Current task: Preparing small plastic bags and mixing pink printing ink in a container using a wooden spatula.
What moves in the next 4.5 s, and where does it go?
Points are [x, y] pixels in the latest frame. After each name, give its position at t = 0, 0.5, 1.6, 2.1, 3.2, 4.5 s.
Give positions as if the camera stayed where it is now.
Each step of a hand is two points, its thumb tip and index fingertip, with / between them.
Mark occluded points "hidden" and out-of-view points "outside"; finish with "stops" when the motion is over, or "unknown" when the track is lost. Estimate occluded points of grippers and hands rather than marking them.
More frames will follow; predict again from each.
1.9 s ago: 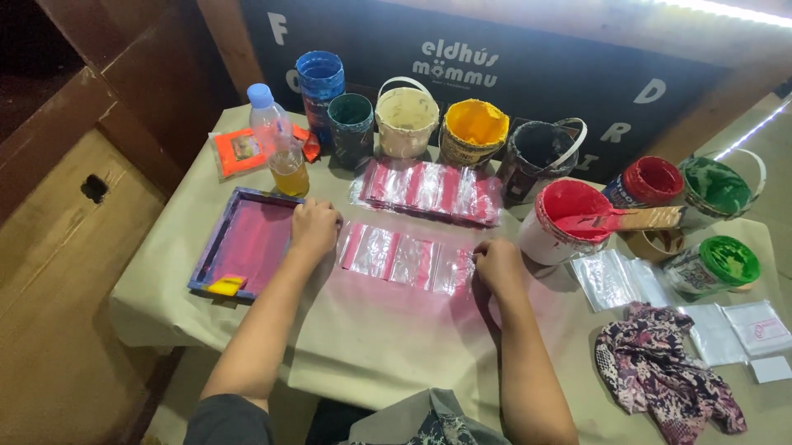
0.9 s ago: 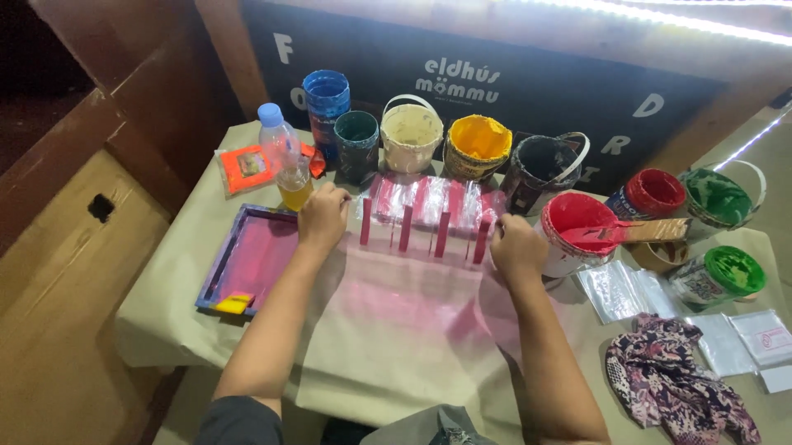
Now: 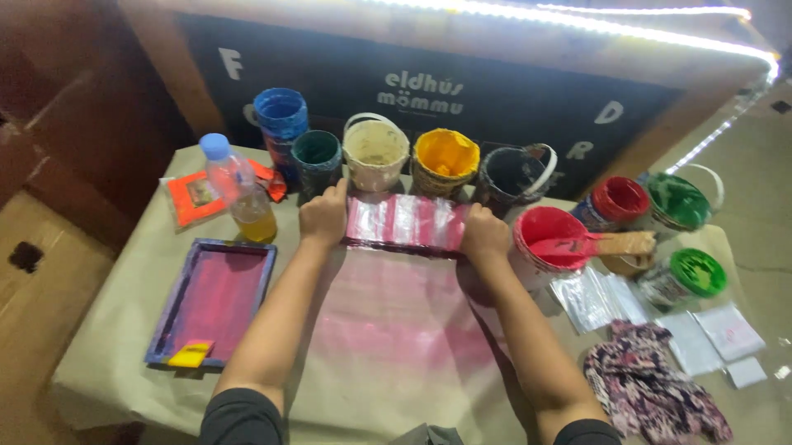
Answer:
patterned cloth rag: [650, 386] [650, 386] [578, 375] [577, 368] [572, 369] [543, 361]
left hand: [336, 204]/[343, 183] [534, 321]/[550, 317] [453, 316]/[465, 313] [442, 308]/[449, 305] [451, 309]/[454, 308] [416, 286]/[423, 274]
right hand: [477, 225]/[477, 213] [581, 353]/[580, 349] [483, 351]/[479, 337] [492, 307]/[484, 285] [493, 306]/[482, 281] [438, 293]/[427, 280]

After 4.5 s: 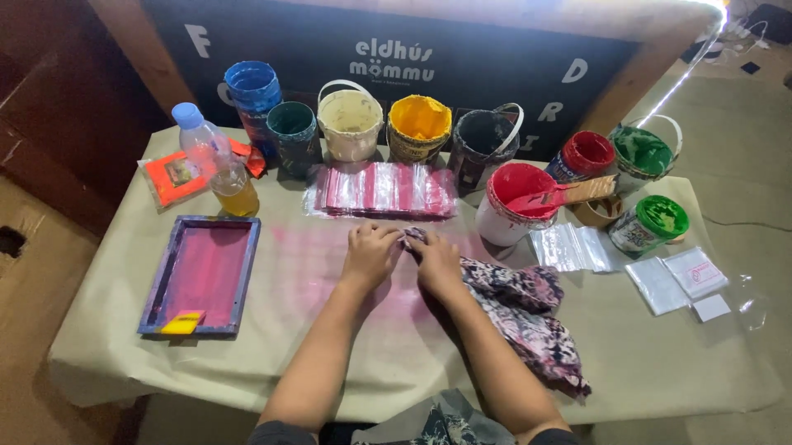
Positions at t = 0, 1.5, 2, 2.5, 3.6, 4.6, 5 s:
patterned cloth rag: [517, 309] [497, 304] [529, 309] [495, 300] [431, 287] stops
left hand: [395, 248]/[402, 236] [362, 234]/[369, 225] [347, 230]/[357, 222] [322, 248]/[326, 239] [276, 277]/[281, 254] [315, 321]/[324, 296] [310, 319]/[317, 288]
right hand: [416, 254]/[406, 242] [410, 257]/[392, 243] [470, 271]/[468, 247] [392, 254]/[378, 239] [350, 320]/[338, 317] [347, 307]/[332, 305] [335, 298]/[325, 291]

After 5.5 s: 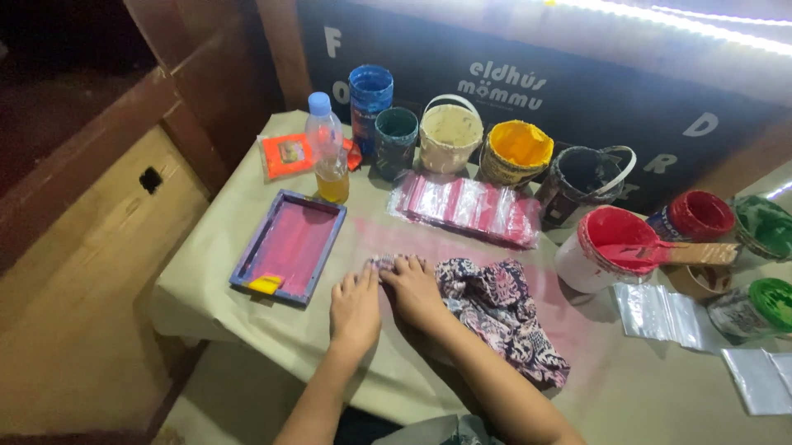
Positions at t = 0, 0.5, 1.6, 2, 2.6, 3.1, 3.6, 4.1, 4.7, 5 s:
patterned cloth rag: [495, 313] [495, 317] [510, 320] [509, 318] [517, 321] [506, 319] [487, 316] [502, 317] [539, 329] [545, 337]
left hand: [363, 303]/[374, 272] [380, 337]/[386, 299] [404, 316]/[410, 288] [395, 311]/[402, 284] [414, 328]/[426, 299] [386, 319]/[397, 289] [351, 305]/[363, 282] [386, 309]/[396, 289] [442, 336]/[454, 304] [446, 339]/[461, 310]
right hand: [387, 285]/[383, 277] [410, 319]/[393, 305] [427, 315]/[419, 299] [416, 311]/[406, 289] [445, 321]/[436, 301] [417, 312]/[407, 295] [377, 295]/[371, 286] [408, 302]/[404, 291] [473, 334]/[463, 310] [481, 342]/[471, 315]

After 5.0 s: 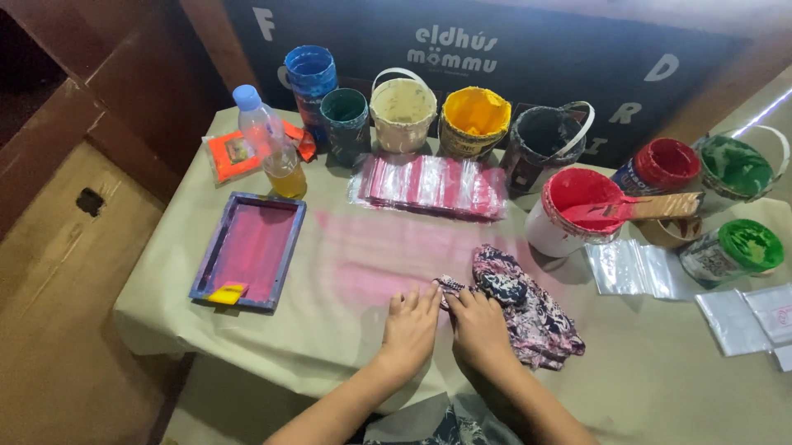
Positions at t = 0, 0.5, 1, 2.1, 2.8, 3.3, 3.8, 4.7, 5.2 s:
patterned cloth rag: [522, 307] [500, 307] [477, 304] [520, 306] [593, 337] [620, 384] [559, 370] [551, 355] [626, 385]
left hand: [426, 320]/[438, 289] [379, 308]/[385, 277] [333, 295]/[342, 274] [416, 245]/[426, 233] [492, 257]/[499, 248] [499, 312]/[512, 294] [399, 305]/[409, 287] [430, 307]/[439, 293] [510, 331]/[509, 314]
right hand: [460, 319]/[448, 294] [405, 301]/[398, 295] [355, 288]/[351, 279] [443, 257]/[431, 240] [516, 274]/[506, 257] [532, 326]/[518, 306] [433, 312]/[417, 294] [459, 318]/[447, 299] [526, 330]/[516, 312]

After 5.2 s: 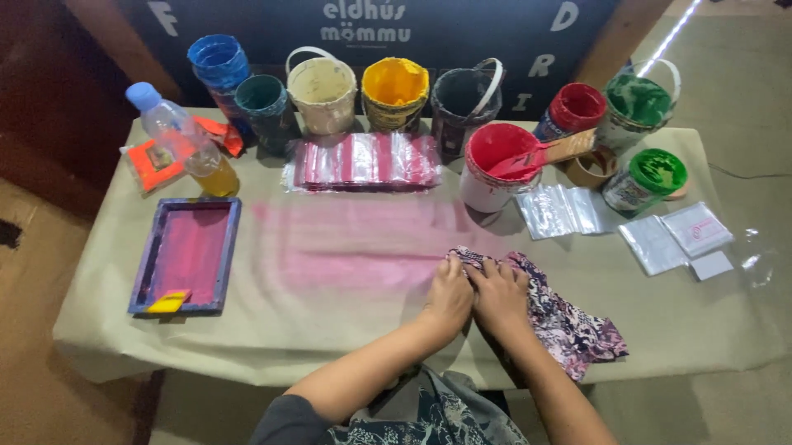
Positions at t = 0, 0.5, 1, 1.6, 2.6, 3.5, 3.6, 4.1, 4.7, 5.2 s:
patterned cloth rag: [557, 315] [652, 333] [683, 323] [633, 298] stops
white tub of pink ink: [499, 167] [499, 167] [499, 167] [499, 167] [496, 181] [389, 219] [387, 212] [374, 206] [374, 212] [366, 219]
wooden spatula: [546, 153] [546, 153] [546, 153] [546, 153] [546, 153] [546, 153] [546, 153] [396, 232] [397, 205] [377, 199]
left hand: [462, 290]/[460, 274] [533, 283]/[540, 270] [538, 246]/[540, 240] [539, 243]/[535, 232] [495, 226]/[465, 169] [377, 248]/[365, 185] [369, 242]/[357, 181] [370, 240]/[348, 179] [368, 243]/[349, 184] [362, 244]/[347, 186]
right hand: [474, 286]/[465, 271] [577, 286]/[555, 276] [608, 262]/[600, 247] [547, 215]/[546, 206] [521, 200]/[525, 182] [413, 223]/[408, 207] [428, 223]/[430, 195] [414, 271]/[404, 241] [419, 196]/[418, 192] [376, 200]/[376, 201]

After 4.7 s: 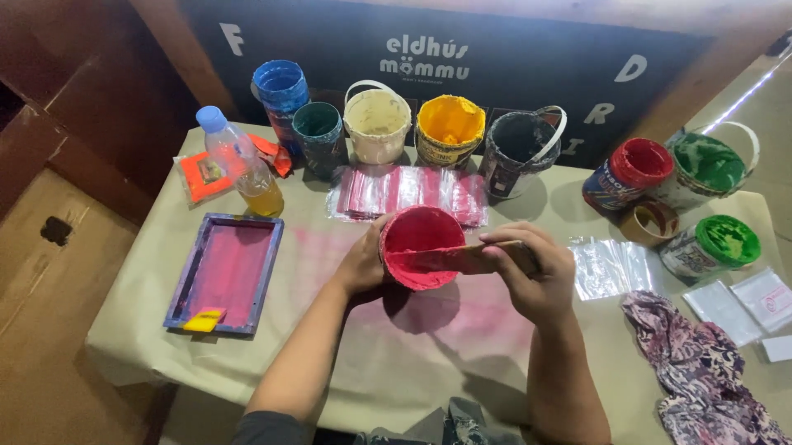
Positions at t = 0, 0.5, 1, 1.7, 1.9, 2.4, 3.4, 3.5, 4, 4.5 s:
white tub of pink ink: [421, 247] [413, 254] [415, 252] [416, 254] [413, 256] [423, 259] [425, 260] stops
wooden spatula: [470, 258] [449, 250] [458, 248] [438, 252] [449, 245] [463, 265] [483, 258] [490, 274] [453, 278] [481, 259]
left hand: [410, 277]/[398, 215] [404, 278]/[396, 217] [404, 277]/[394, 216] [408, 275]/[398, 219] [394, 274]/[395, 222] [410, 275]/[400, 231] [413, 279]/[399, 230] [413, 276]/[393, 229] [415, 281]/[404, 230] [416, 281]/[403, 230]
right hand: [486, 246]/[484, 241] [434, 242]/[434, 242] [451, 235]/[452, 236] [433, 244]/[432, 243] [446, 231]/[448, 232] [478, 282]/[471, 275] [517, 275]/[511, 269] [542, 306]/[528, 291] [461, 282]/[453, 290] [519, 286]/[513, 276]

